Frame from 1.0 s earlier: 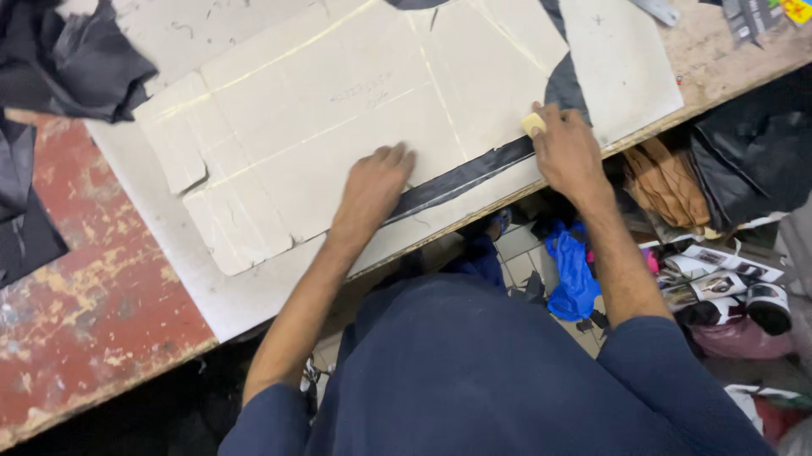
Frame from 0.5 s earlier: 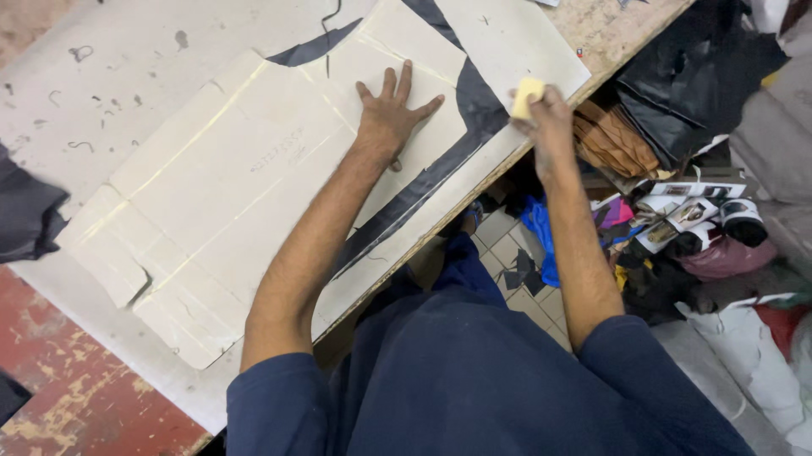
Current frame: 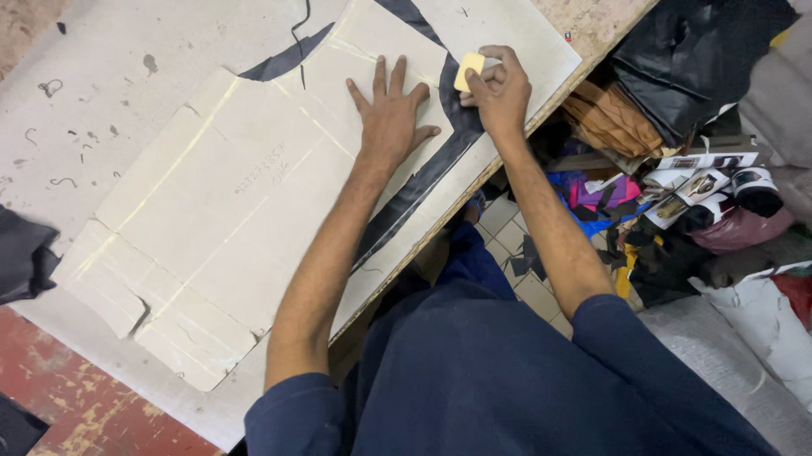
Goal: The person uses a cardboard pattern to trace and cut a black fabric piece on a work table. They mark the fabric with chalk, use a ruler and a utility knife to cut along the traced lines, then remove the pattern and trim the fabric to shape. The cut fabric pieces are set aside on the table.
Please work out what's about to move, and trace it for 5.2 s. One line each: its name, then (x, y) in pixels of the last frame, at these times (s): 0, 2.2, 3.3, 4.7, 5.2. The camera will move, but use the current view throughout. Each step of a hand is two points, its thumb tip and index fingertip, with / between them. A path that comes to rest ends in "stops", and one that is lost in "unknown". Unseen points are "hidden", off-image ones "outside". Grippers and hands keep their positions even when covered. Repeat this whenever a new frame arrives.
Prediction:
beige cardboard pattern: (256, 190) (256, 190) (256, 190) (266, 174) (235, 175)
yellow tailor's chalk: (469, 71) hidden (329, 252) (328, 255) (311, 236)
left hand: (442, 139)/(429, 94) (440, 129)/(443, 54) (303, 269)/(288, 251) (288, 249)/(282, 235) (255, 243)/(259, 228)

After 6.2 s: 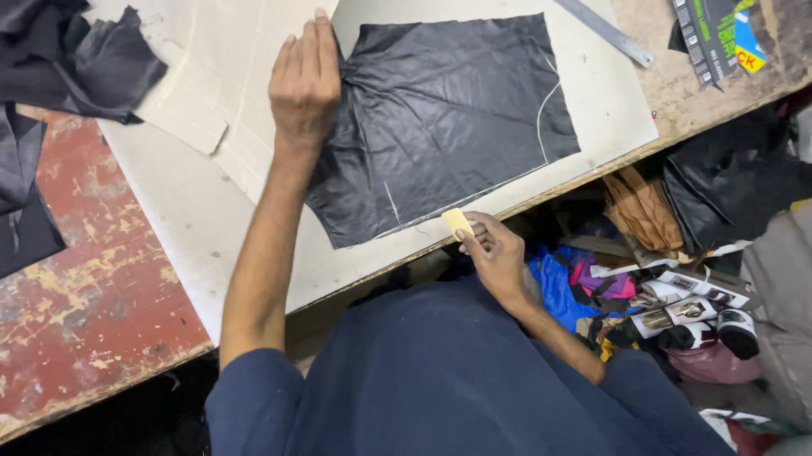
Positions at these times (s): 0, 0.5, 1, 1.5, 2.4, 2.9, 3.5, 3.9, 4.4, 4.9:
beige cardboard pattern: (241, 63) (271, 90) stops
yellow tailor's chalk: (457, 224) (526, 182) (415, 140) (407, 144) (414, 139) (460, 118) (510, 88) (550, 55) (608, 31) (570, 42)
left hand: (315, 48)/(314, 13) (414, 112)/(426, 87) (352, 138)/(348, 107) (353, 138)/(347, 109) (356, 136)/(351, 105) (355, 139)/(351, 111) stops
right hand: (460, 234)/(463, 217) (523, 192)/(525, 171) (424, 140)/(413, 129) (420, 143)/(405, 136) (425, 138)/(408, 133) (469, 115)/(454, 111) (517, 81)/(506, 80) (556, 48)/(549, 48) (614, 25)/(610, 23) (572, 33)/(568, 34)

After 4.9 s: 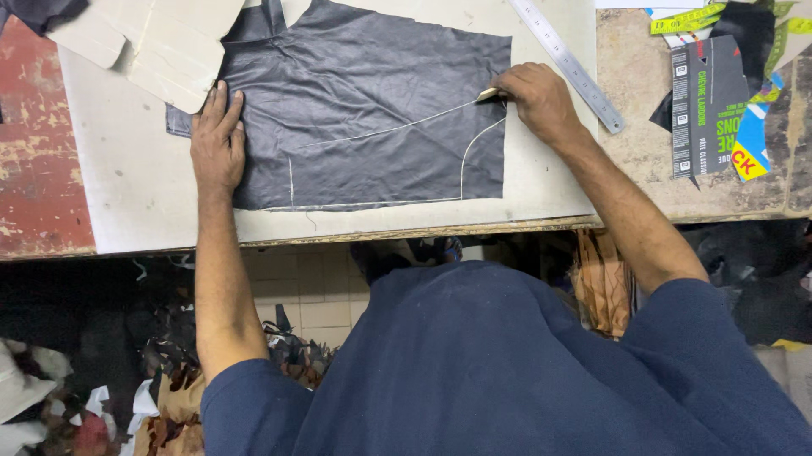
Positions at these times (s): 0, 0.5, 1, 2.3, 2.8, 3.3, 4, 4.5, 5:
yellow tailor's chalk: (487, 92) (486, 91) (582, 60) (665, 83) stops
long steel ruler: (553, 46) (553, 46) (553, 46) (553, 46) (553, 46) (531, 15) outside outside outside
teal utility knife: hidden hidden hidden hidden outside outside (600, 77) (596, 52) (330, 194)
left hand: (240, 123)/(242, 92) (239, 124)/(242, 92) (241, 127)/(242, 96) (232, 115)/(224, 81) (230, 113)/(220, 75) (230, 109)/(214, 80) (203, 113)/(183, 96) (224, 121)/(204, 102) (338, 179)/(352, 165)
right hand: (501, 84)/(497, 83) (502, 80)/(497, 83) (592, 70)/(599, 55) unknown

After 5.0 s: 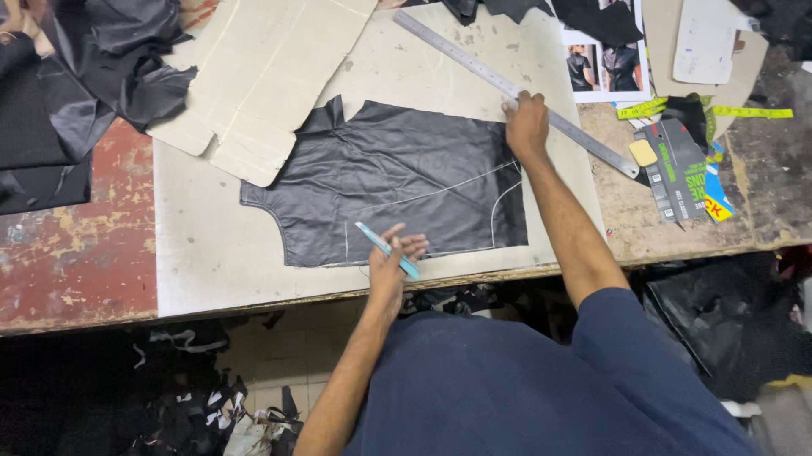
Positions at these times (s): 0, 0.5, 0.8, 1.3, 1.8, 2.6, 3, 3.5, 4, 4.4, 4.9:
teal utility knife: (387, 250) (367, 251) (379, 255) (385, 267) (602, 236) (651, 245) (666, 277) (561, 189) (572, 197) (565, 205) (578, 192)
left hand: (396, 236)/(403, 225) (357, 243)/(369, 233) (369, 246)/(379, 240) (374, 259)/(392, 257) (444, 332)/(454, 308) (454, 318)/(470, 309) (398, 302)/(406, 288) (444, 289)/(451, 276) (576, 206)/(573, 191) (571, 198)/(574, 187) (580, 182)/(574, 172)
right hand: (503, 100)/(518, 87) (431, 254)/(425, 247) (435, 280)/(434, 269) (419, 295)/(412, 292) (594, 242)/(591, 226) (651, 249)/(658, 251) (673, 250)/(664, 242) (569, 186)/(547, 192) (584, 203)/(567, 205) (572, 211)/(562, 226) (584, 195)/(561, 192)

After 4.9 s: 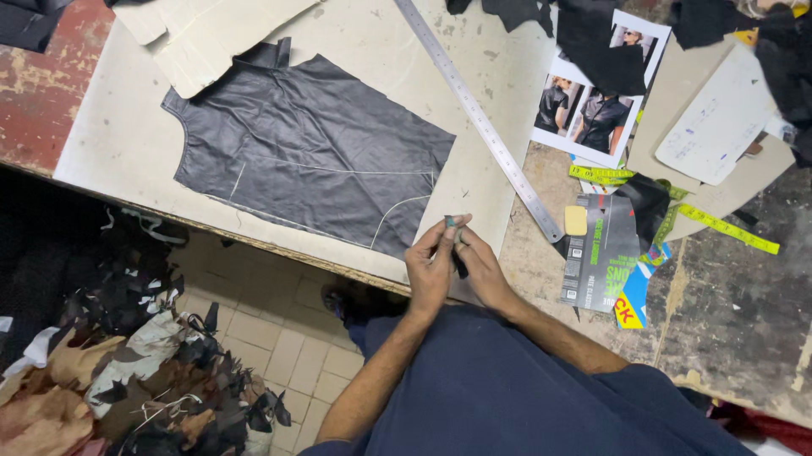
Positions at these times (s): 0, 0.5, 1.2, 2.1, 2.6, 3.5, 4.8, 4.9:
long steel ruler: (472, 109) (465, 97) (335, 199) (329, 223) (331, 220) (303, 210) (340, 226) (344, 229)
teal utility knife: (453, 238) (526, 197) (482, 262) (466, 266) (455, 262) (327, 199) (452, 269) (365, 241)
left hand: (450, 227)/(459, 215) (426, 257)/(431, 245) (282, 232)/(262, 220) (226, 193)/(217, 185) (249, 193)/(221, 185) (210, 172)/(206, 169) (203, 174)/(208, 167) (204, 172)/(205, 165)
right hand: (457, 243)/(444, 231) (521, 210)/(544, 186) (470, 269)/(457, 241) (469, 274)/(445, 250) (469, 272)/(446, 249) (335, 209)/(317, 196) (467, 274)/(441, 269) (393, 253)/(362, 239)

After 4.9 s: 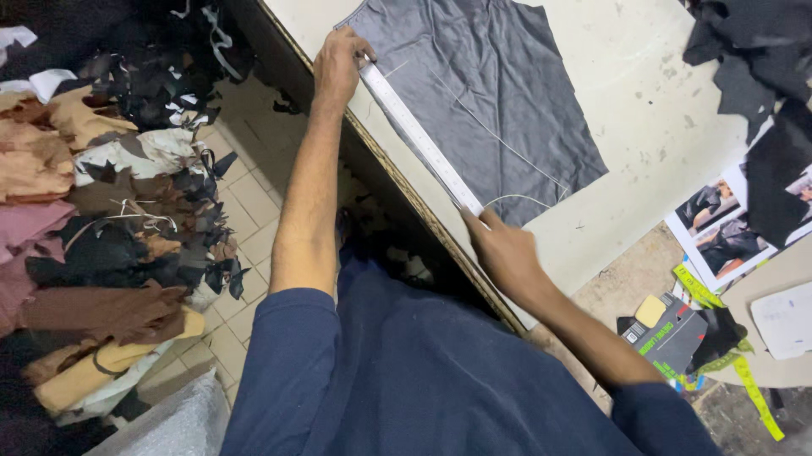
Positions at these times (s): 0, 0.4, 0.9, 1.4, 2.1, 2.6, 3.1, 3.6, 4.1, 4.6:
long steel ruler: (459, 193) (458, 188) (440, 177) (502, 197) (627, 192) stops
teal utility knife: (469, 215) (421, 227) (509, 269) (498, 311) (503, 237) (498, 218) (497, 212) (474, 207) (478, 213) (450, 236)
left hand: (367, 50)/(374, 45) (383, 104)/(394, 82) (374, 117)/(392, 98) (442, 51)/(487, 44) (535, 206)/(554, 207) (520, 214)/(532, 236) (513, 219)/(507, 240) (518, 218)/(504, 236) (501, 231)/(517, 229) (508, 234)/(524, 230)
right hand: (486, 242)/(468, 212) (448, 251)/(428, 225) (493, 274)/(513, 268) (487, 301)/(491, 304) (495, 236)/(505, 237) (514, 214)/(529, 226) (508, 207)/(524, 221) (468, 201)/(491, 205) (465, 209)/(490, 210) (441, 230)/(463, 222)

